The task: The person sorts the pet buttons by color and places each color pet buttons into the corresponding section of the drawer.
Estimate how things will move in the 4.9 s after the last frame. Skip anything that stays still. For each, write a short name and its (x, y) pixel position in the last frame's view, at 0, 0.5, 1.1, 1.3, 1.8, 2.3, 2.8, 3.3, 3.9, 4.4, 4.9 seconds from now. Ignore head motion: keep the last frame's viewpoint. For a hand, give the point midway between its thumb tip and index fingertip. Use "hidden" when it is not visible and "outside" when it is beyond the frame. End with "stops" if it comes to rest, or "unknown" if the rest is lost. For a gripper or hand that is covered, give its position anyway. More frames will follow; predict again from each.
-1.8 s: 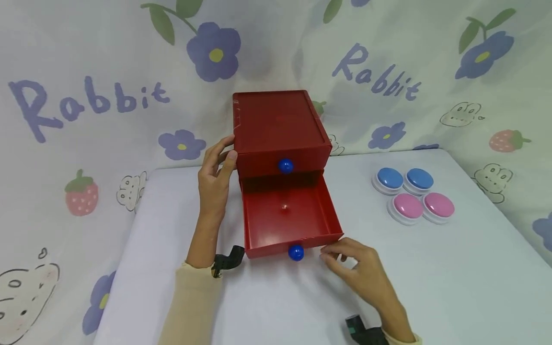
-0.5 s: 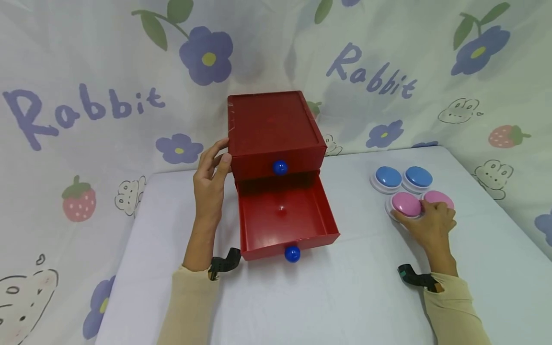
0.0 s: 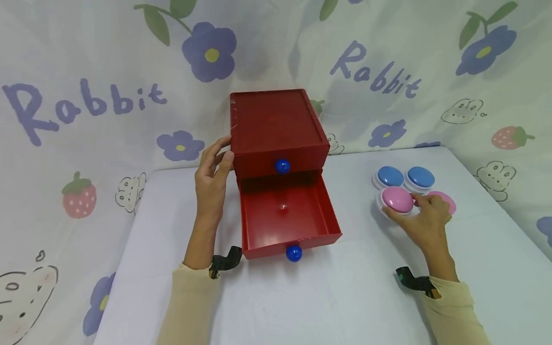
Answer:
pink pet button: (396, 200) (379, 199) (356, 195) (342, 200) (304, 209) (279, 212) (273, 219) (277, 227) stops
right hand: (392, 203) (374, 204) (352, 200) (337, 205) (297, 214) (270, 217) (266, 217) (293, 208) (341, 194) (377, 192) (415, 191)

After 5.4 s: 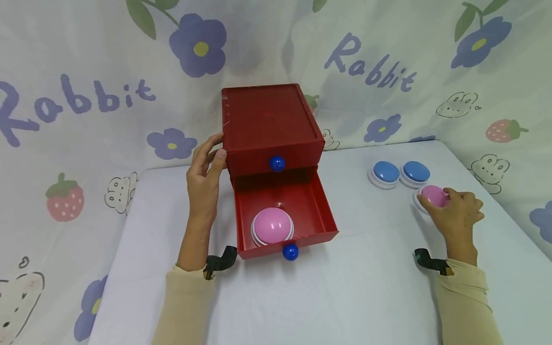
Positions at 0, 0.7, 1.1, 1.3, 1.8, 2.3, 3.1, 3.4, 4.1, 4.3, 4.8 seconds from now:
pink pet button: (433, 198) (434, 199) (423, 193) (414, 189) (391, 185) (369, 186) (323, 193) (309, 192) (285, 193) stops
right hand: (428, 194) (434, 203) (421, 196) (412, 193) (390, 190) (368, 191) (324, 197) (311, 196) (304, 204) (297, 222) (282, 250)

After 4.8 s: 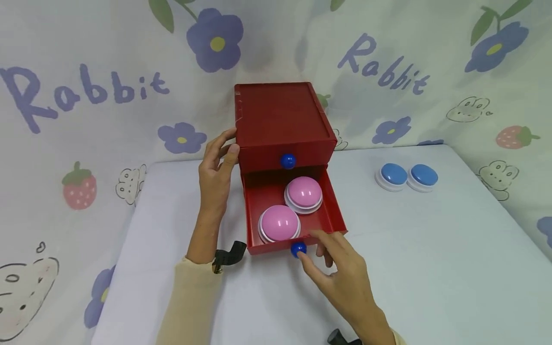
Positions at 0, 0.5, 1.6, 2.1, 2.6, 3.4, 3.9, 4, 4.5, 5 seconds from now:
red drawer with blue knob: (292, 212) (292, 212) (292, 202) (291, 199) (289, 195) (286, 185) (284, 179) stops
right hand: (293, 247) (290, 259) (289, 236) (287, 229) (283, 220) (280, 196) (277, 187) (277, 187) (275, 204) (276, 212)

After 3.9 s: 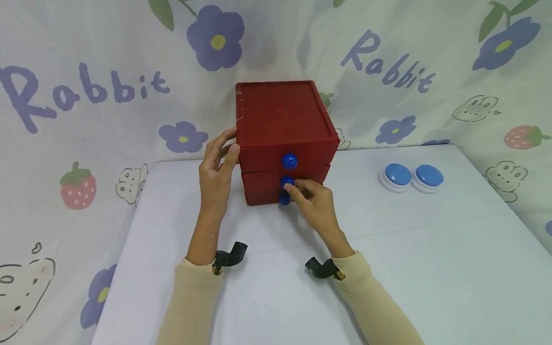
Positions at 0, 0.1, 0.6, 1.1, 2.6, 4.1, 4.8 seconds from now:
red drawer with blue knob: (281, 196) (281, 196) (281, 197) (284, 201) (291, 228) stops
right hand: (278, 188) (278, 187) (277, 205) (278, 212) (289, 270) (396, 183) (391, 179)

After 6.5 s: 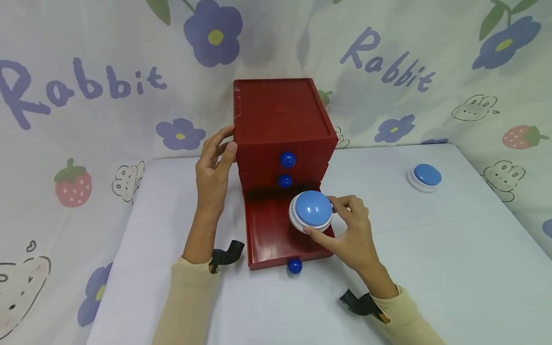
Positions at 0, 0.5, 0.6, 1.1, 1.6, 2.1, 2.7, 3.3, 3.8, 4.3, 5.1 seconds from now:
blue pet button: (311, 211) (282, 224) (280, 225) (268, 238) stops
blue pet button: (426, 176) (426, 176) (426, 176) (426, 176) (426, 176) (426, 176) (426, 176) (426, 177) (427, 176) (426, 176) (411, 176)
right hand: (307, 217) (275, 231) (273, 233) (266, 236) (300, 210) (348, 189) (396, 185) (421, 179) (425, 177) (425, 178) (408, 178)

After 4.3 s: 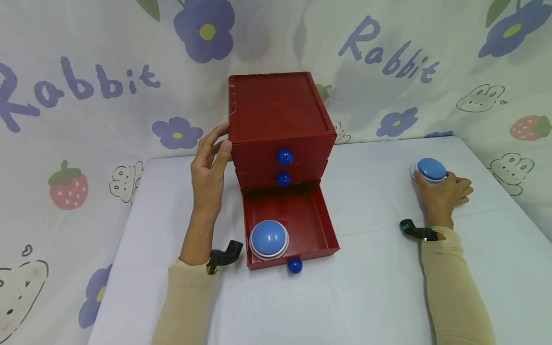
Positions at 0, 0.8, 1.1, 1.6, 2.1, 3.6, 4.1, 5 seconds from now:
blue pet button: (430, 172) (413, 172) (399, 174) (377, 181) (350, 189) (313, 210) (310, 211) (303, 223)
right hand: (428, 173) (411, 173) (396, 177) (372, 185) (345, 194) (308, 214) (303, 217) (300, 217)

